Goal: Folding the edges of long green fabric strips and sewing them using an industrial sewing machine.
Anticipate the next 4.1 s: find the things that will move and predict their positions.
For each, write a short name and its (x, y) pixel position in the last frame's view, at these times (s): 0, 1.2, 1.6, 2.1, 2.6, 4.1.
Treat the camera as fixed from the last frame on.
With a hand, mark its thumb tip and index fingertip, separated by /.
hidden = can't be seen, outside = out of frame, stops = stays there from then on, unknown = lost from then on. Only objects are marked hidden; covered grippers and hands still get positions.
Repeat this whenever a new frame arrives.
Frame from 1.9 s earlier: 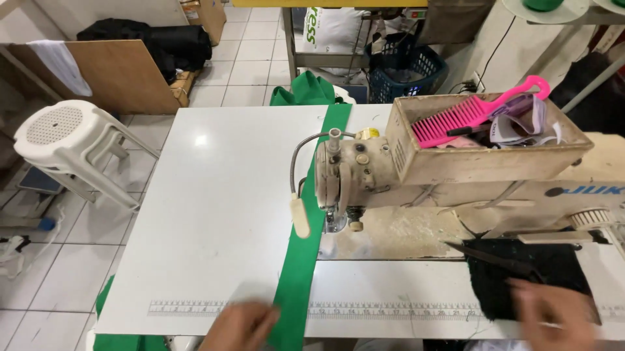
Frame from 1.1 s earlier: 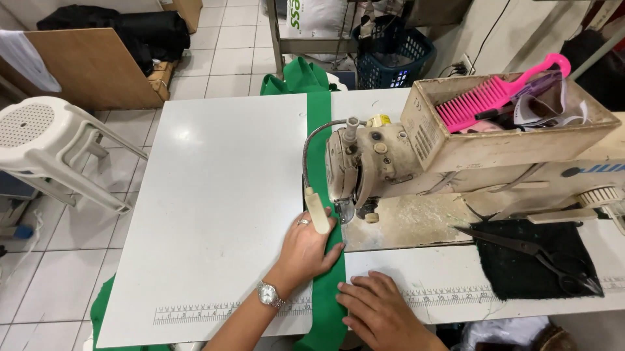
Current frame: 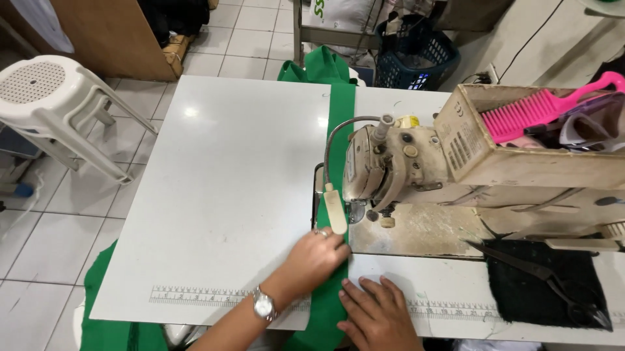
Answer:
black tailor's scissors: (543, 274) (541, 270) (463, 233) (465, 238) (554, 284) (554, 284)
left hand: (340, 250)/(339, 252) (343, 185)/(337, 189) (344, 181)/(346, 178) (307, 147)/(296, 140) (372, 345)/(374, 337) (352, 319)/(349, 295)
right hand: (339, 322)/(341, 295) (512, 267)/(517, 248) (416, 224)/(422, 220) (408, 222)/(406, 221) (475, 270)/(470, 253) (350, 287)/(344, 268)

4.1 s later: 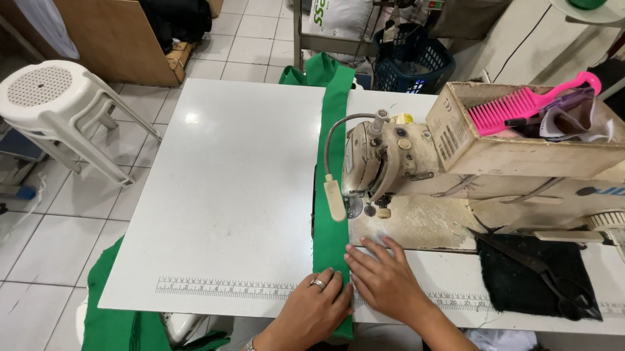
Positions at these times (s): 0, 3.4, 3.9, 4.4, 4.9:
long green fabric strip: (330, 239) (332, 131) stops
long green fabric strip: hidden (128, 304) (133, 302) (158, 317) outside
left hand: (352, 306)/(349, 283) (147, 340)/(133, 333) (140, 339)/(138, 340) outside/(181, 350) outside

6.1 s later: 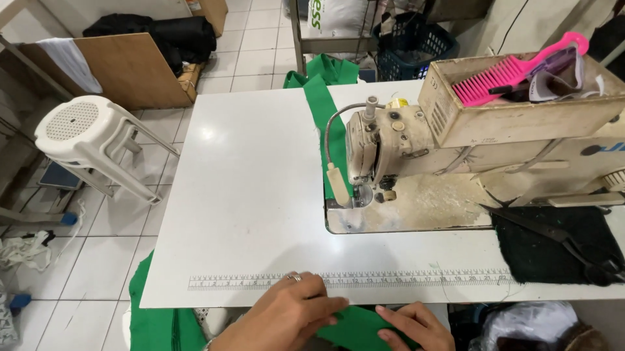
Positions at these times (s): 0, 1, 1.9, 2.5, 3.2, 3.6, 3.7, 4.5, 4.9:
long green fabric strip: (356, 328) (349, 264) (349, 260) (348, 263) (352, 250) (352, 251) (352, 248) (349, 225) (353, 224)
left hand: (335, 320)/(350, 301) (353, 230)/(347, 228) (361, 220)/(357, 202) (353, 223)/(351, 226) (346, 203)/(347, 201) (374, 314)/(374, 313) (373, 309)/(373, 313) (373, 270)/(369, 237) (357, 245)/(363, 234)
right hand: (382, 327)/(379, 303) (374, 314)/(367, 307) (367, 282)/(358, 279) (363, 250)/(356, 247) (364, 225)/(358, 208) (379, 258)/(371, 239) (376, 268)/(363, 252) (372, 295)/(369, 289) (365, 255)/(362, 251)

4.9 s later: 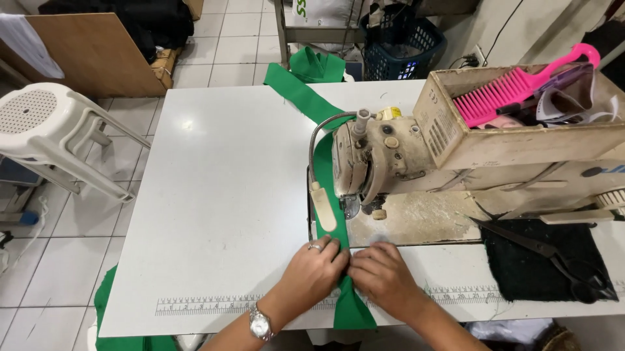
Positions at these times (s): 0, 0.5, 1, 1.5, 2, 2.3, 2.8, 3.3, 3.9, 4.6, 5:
long green fabric strip: (337, 239) (341, 250) (321, 252) (332, 270) (332, 246) (332, 246) (341, 250) (333, 243) (310, 276) (334, 245) (336, 240)
left hand: (342, 263)/(347, 250) (333, 225)/(329, 215) (288, 330)/(289, 319) outside (358, 310)/(356, 290) (349, 291)/(351, 270) (338, 247)/(341, 235) (345, 271)/(328, 269) outside (351, 299)/(353, 281) (342, 268)/(340, 244)
right hand: (350, 273)/(347, 269) (346, 229)/(342, 228) (342, 228)/(337, 215) (353, 345)/(339, 330) (355, 329)/(350, 329) (356, 300)/(351, 299) (353, 251)/(345, 245) (352, 228)/(340, 216) (334, 281)/(315, 276) (354, 344)/(358, 340) (359, 305)/(353, 297)

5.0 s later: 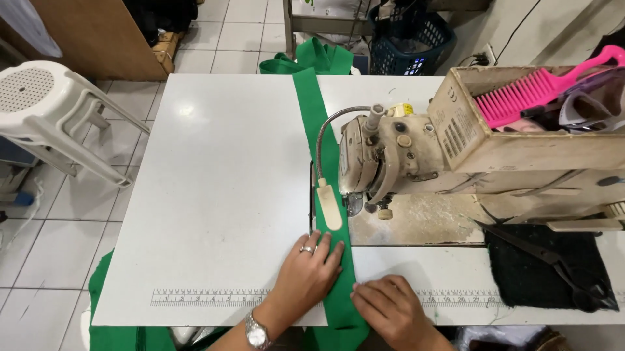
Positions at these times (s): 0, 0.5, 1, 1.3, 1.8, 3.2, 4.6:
long green fabric strip: (338, 237) (334, 239) (335, 235) (316, 241) (324, 265) (327, 176) (328, 143)
left hand: (342, 265)/(341, 242) (328, 223)/(331, 198) (341, 278)/(322, 279) (278, 320)/(266, 339) outside (335, 255)/(346, 242) (322, 206)/(334, 202)
right hand: (359, 305)/(353, 296) (352, 245)/(347, 243) (352, 229)/(342, 213) (345, 233)/(334, 216) outside (353, 282)/(348, 276) (354, 237)/(353, 229)

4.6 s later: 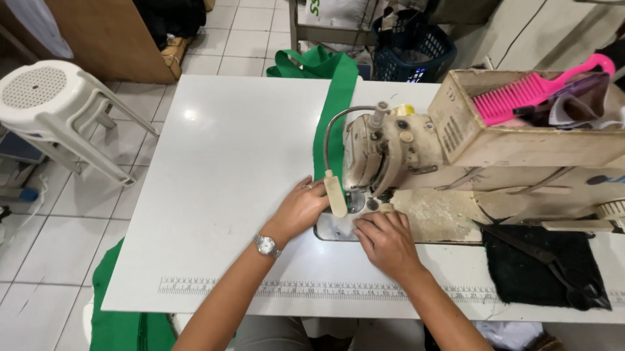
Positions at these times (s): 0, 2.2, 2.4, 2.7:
left hand: (326, 202)/(337, 198) outside outside outside

